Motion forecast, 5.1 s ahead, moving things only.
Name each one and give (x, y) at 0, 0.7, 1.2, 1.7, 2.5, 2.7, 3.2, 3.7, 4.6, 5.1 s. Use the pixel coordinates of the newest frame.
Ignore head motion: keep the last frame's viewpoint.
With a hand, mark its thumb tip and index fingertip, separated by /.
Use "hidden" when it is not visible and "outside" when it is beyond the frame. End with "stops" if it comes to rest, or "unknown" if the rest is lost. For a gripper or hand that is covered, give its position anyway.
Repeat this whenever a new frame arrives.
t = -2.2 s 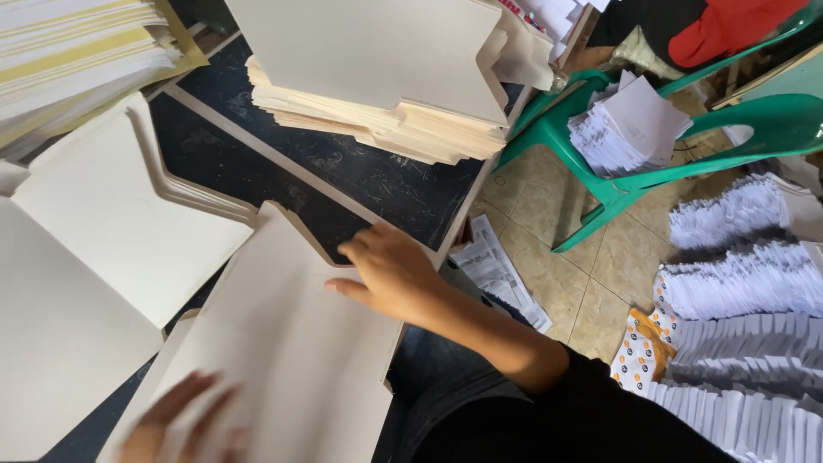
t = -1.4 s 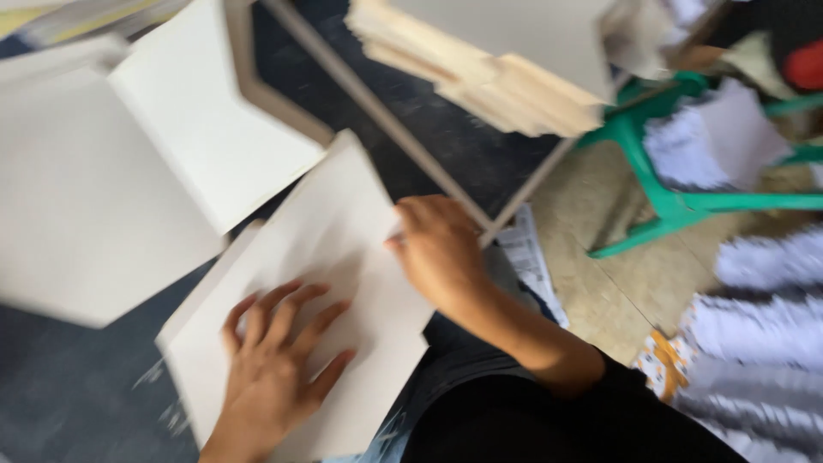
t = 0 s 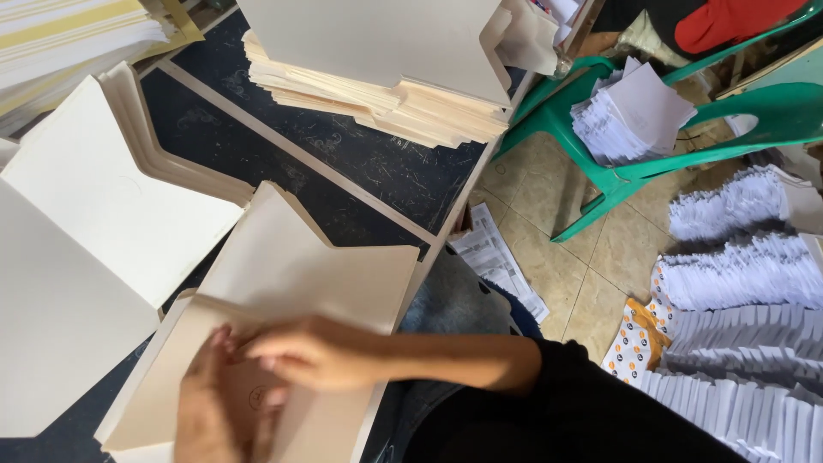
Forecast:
bunch of cream envelope blanks: (264, 347) (265, 347) (260, 359) (267, 350) (261, 375) (260, 374) (253, 396) (262, 386) (262, 394) (60, 255)
left hand: (269, 401)/(218, 339) (301, 391)/(274, 339) (307, 396)/(273, 348) (135, 405)/(116, 370) (269, 402)/(281, 351) (260, 406)/(276, 360) (265, 413)/(280, 361) (194, 420)/(166, 416) outside/(254, 371) outside
right hand: (274, 362)/(233, 347) (335, 284)/(339, 256) (317, 272)/(312, 289) (241, 399)/(208, 348) (343, 276)/(333, 256) (341, 276)/(336, 261) (313, 286)/(299, 290) (230, 433)/(192, 382) (314, 395)/(257, 358) (180, 139)/(202, 132)

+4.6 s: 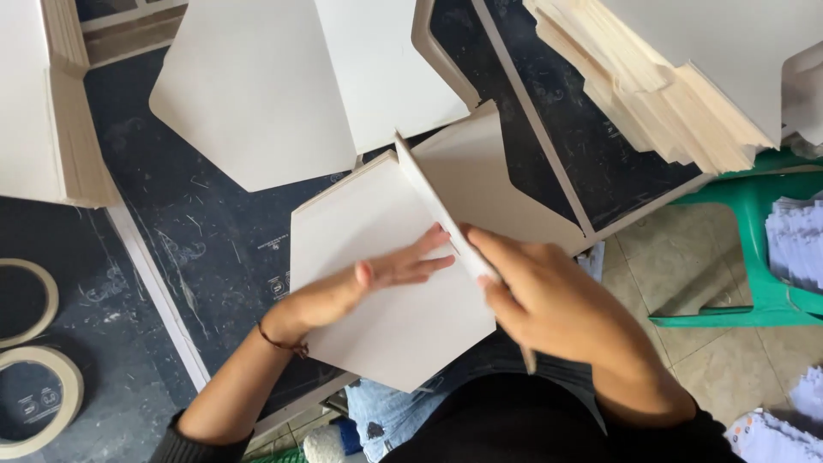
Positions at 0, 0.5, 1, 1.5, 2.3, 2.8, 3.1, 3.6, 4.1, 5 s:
bunch of cream envelope blanks: (418, 257) (364, 57) (371, 41) stops
bunch of cream envelope blanks: (482, 180) (482, 180) (482, 180) (482, 180) (482, 180) (438, 243) (444, 243) (440, 242) (462, 236) (418, 238)
left hand: (364, 263)/(443, 231) (413, 342)/(463, 327) (426, 270)/(432, 239) (426, 270)/(437, 239) (429, 275)/(434, 246) (429, 276)/(435, 247) (430, 276)/(434, 248) (430, 278)/(435, 249) (428, 280)/(434, 250) (319, 194)/(326, 163)
right hand: (481, 278)/(452, 222) outside/(566, 2) (514, 202)/(518, 185) (504, 201)/(518, 189) (498, 203)/(519, 210) (513, 215)/(518, 200) (518, 207)/(518, 191) (501, 201)/(516, 181) (533, 188)/(518, 164) (399, 272)/(379, 224)

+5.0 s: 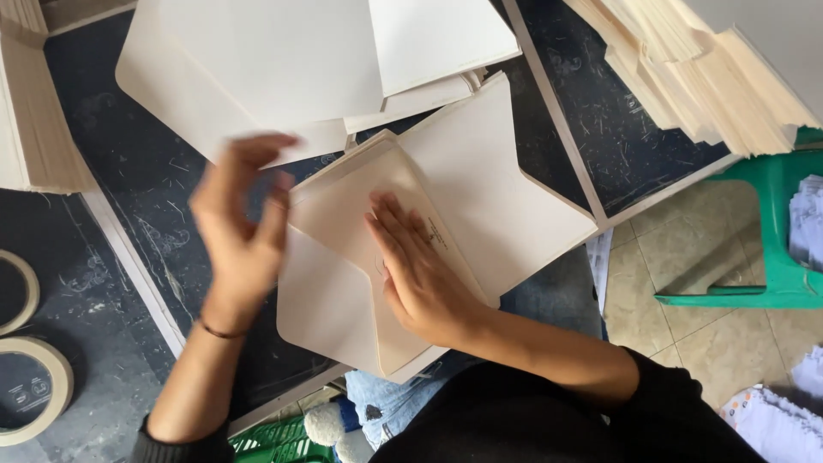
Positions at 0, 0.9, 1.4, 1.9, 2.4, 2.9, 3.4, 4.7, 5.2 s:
bunch of cream envelope blanks: (405, 244) (403, 241) (409, 247) (403, 243) (398, 247) (396, 242) (403, 246) (449, 258) (441, 245)
left hand: (298, 189)/(304, 154) (425, 269)/(428, 238) (426, 265)/(423, 227) (351, 218)/(331, 155) (409, 244)/(394, 172) (429, 264)/(442, 226) (428, 261)/(445, 226) (316, 328)/(341, 292) (457, 335)/(474, 261)
right hand: (391, 268)/(368, 218) (516, 200)/(528, 184) (529, 182)/(514, 189) (384, 263)/(382, 198) (424, 238)/(398, 225) (509, 198)/(525, 185) (533, 154)/(518, 182) (572, 223)/(504, 214) (519, 282)/(517, 252)

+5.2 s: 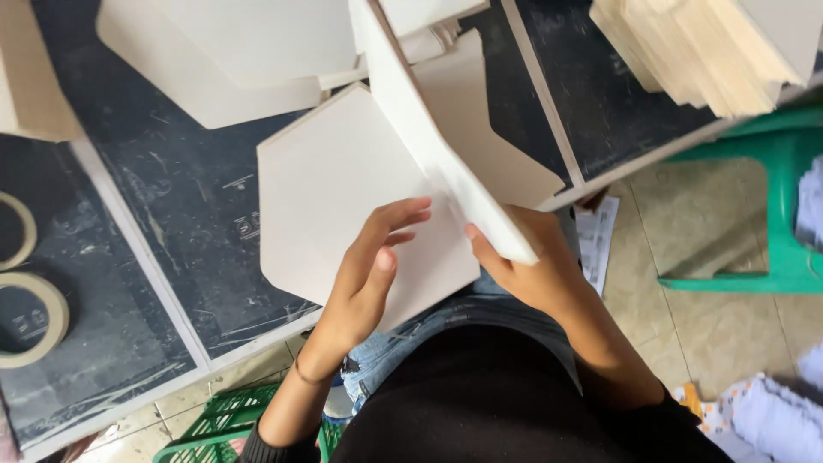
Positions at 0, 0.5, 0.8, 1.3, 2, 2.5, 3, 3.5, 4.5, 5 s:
bunch of cream envelope blanks: (405, 193) (349, 88) (304, 5) stops
bunch of cream envelope blanks: (469, 141) (469, 141) (469, 141) (469, 141) (469, 141) (396, 191) (388, 195) (380, 190) (374, 170) (364, 179)
left hand: (384, 255)/(423, 200) (395, 240)/(384, 199) (418, 230)/(409, 176) (422, 226)/(410, 173) (418, 226)/(406, 171) (417, 226)/(404, 173) (327, 219)/(283, 173) (428, 228)/(398, 164) (415, 230)/(393, 170) (403, 229)/(396, 189)

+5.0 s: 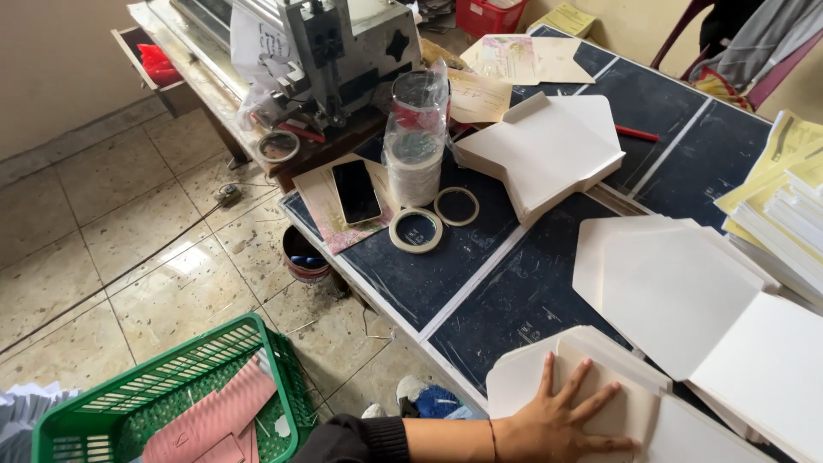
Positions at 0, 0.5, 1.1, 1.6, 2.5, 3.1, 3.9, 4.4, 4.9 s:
bunch of cream envelope blanks: (617, 412) (628, 428) (598, 451) outside (617, 457) (599, 443) (603, 437) (591, 437) (585, 434)
left hand: outside/(634, 445) outside/(630, 445) outside outside outside/(657, 425) outside (611, 400)/(633, 377) outside (593, 457)/outside

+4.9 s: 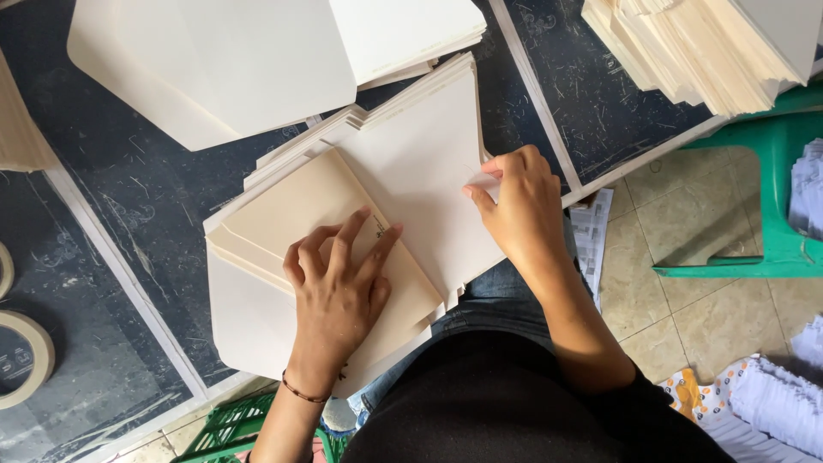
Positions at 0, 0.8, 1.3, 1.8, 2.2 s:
right hand: (474, 191)/(488, 175) (470, 187)/(490, 172) (502, 174)/(502, 150) (503, 178)/(496, 153) (495, 162)/(461, 120)

